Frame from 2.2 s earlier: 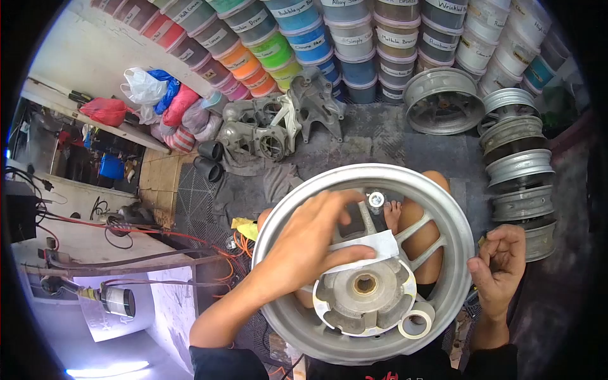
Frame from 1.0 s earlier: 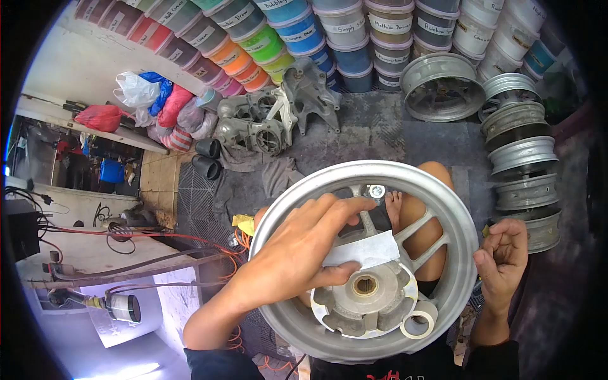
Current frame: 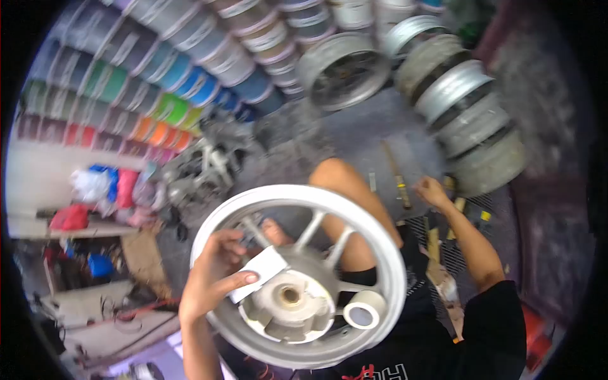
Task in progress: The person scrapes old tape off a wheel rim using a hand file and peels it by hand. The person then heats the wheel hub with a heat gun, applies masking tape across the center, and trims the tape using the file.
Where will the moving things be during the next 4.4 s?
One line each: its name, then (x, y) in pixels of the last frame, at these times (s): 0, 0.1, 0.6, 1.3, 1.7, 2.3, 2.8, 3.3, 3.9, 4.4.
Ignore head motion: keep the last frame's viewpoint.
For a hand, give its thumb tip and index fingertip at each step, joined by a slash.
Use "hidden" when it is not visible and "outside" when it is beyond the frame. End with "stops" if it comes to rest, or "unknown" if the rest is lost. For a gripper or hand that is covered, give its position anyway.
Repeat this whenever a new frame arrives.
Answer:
silver spoked wheel rim: (296, 278) (293, 277) (287, 271) (287, 271) (297, 275) (289, 280) (270, 284) (283, 278) (312, 258) (314, 257)
roll of masking tape: (364, 311) (364, 311) (362, 296) (350, 348) (218, 252) (199, 291) hidden hidden hidden hidden
hand file with yellow-collared handle: (396, 175) (396, 175) (396, 171) (419, 174) (421, 94) (281, 108) (410, 156) (446, 277) (396, 279) (392, 260)
left hand: (261, 281)/(240, 237) (250, 287)/(232, 245) (350, 318)/(350, 301) (324, 348)/(323, 334) (218, 252)/(218, 258) (236, 338)/(224, 304) (180, 318)/(149, 265) (206, 239)/(210, 193) (207, 293)/(187, 265) (207, 289)/(187, 262)
right hand: (415, 185)/(418, 186) (409, 193)/(413, 195) (401, 191)/(406, 187) (417, 184)/(419, 184) (424, 152)/(411, 145) (318, 158)/(321, 153) (399, 214)/(380, 204) (399, 313)/(396, 288) (448, 254)/(422, 240) (444, 228)/(415, 233)

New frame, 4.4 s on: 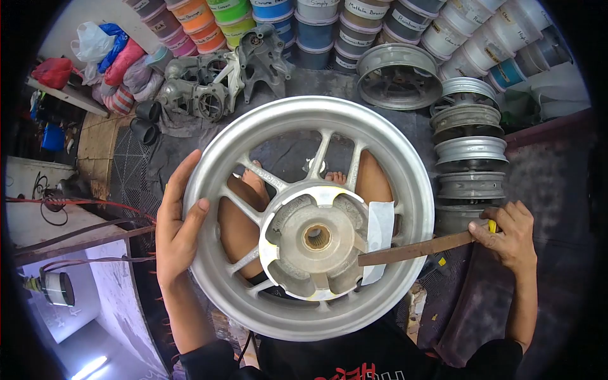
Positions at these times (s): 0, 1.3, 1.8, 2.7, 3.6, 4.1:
hand file with yellow-collared handle: (437, 245) (426, 260) (413, 279) (419, 280) (428, 283) (427, 289)
left hand: (211, 203)/(193, 155) (205, 202)/(193, 157) (208, 203)/(194, 157) (207, 204)/(191, 156) (207, 202)/(191, 157) (330, 272)/(335, 205)
right hand: (477, 235)/(468, 227) (478, 255)/(459, 249) (466, 282)/(447, 273) (471, 284)/(456, 274) (478, 292)/(465, 280) (480, 295)/(468, 282)

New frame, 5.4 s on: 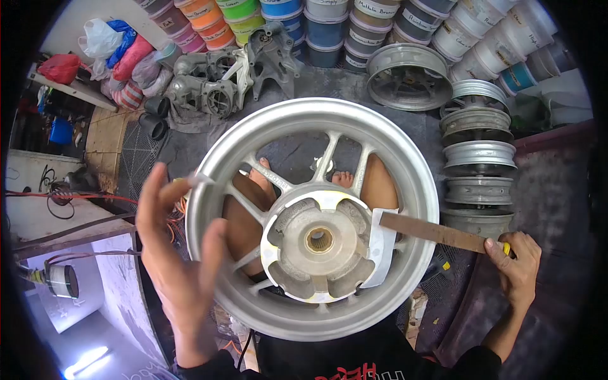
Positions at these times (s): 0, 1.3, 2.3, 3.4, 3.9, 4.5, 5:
hand file with yellow-collared handle: (451, 237) (418, 240) (425, 253) (399, 259) (411, 261) (477, 217) (497, 171)
scrap of peeled tape: (200, 179) (193, 170) (192, 174) (177, 182) (343, 230) (316, 212) (280, 188)
left hand: (221, 223)/(154, 165) (202, 214)/(166, 174) (199, 213)/(159, 174) (187, 211)/(132, 186) (331, 245)/(302, 163) (364, 235)/(360, 171) (289, 239)/(226, 121)
right hand: (490, 251)/(484, 242) (481, 249)/(457, 238) (475, 283)/(460, 257) (460, 292)/(444, 263) (469, 291)/(460, 266) (505, 260)/(497, 238) (506, 233)/(489, 229)

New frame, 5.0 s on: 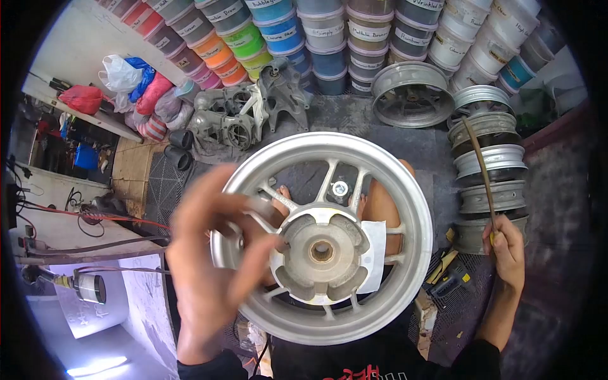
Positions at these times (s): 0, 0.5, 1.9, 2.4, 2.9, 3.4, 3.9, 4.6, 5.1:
silver spoked wheel rim: (321, 239) (308, 247) (308, 239) (312, 248) (293, 249) (288, 249) stops
hand file with yellow-collared handle: (485, 176) (375, 121) (410, 137) (444, 259) (362, 276) (322, 295) (317, 274) (308, 269) (296, 306)
scrap of peeled tape: (263, 206) (189, 243) (191, 222) (251, 139) (225, 172) (222, 172) (222, 174) (222, 188) (221, 190)
left hand: (274, 242)/(226, 167) (218, 286)/(179, 250) (214, 270)/(184, 225) (243, 186)/(239, 121) (231, 219)/(210, 168) (228, 219)/(209, 164) (229, 217)/(205, 167) (225, 217)/(199, 179) (224, 217)/(195, 179)
right hand: (498, 235)/(484, 234) (414, 164)/(409, 177) (440, 181)/(440, 199) (441, 314)/(433, 313) (407, 314)/(379, 293) (390, 316)/(343, 296) (388, 301)/(332, 278) (377, 294)/(329, 270) (360, 315)/(316, 302)

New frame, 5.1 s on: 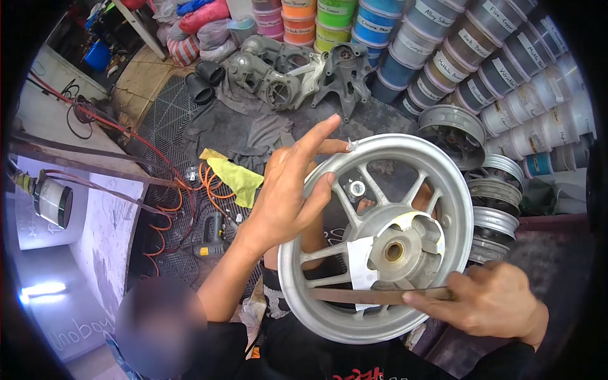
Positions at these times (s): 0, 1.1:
hand file with yellow-collared handle: (382, 297) (436, 274)
left hand: (329, 177)/(325, 117) (334, 256)/(357, 195)
right hand: (449, 308)/(417, 295) (492, 284)/(501, 258)

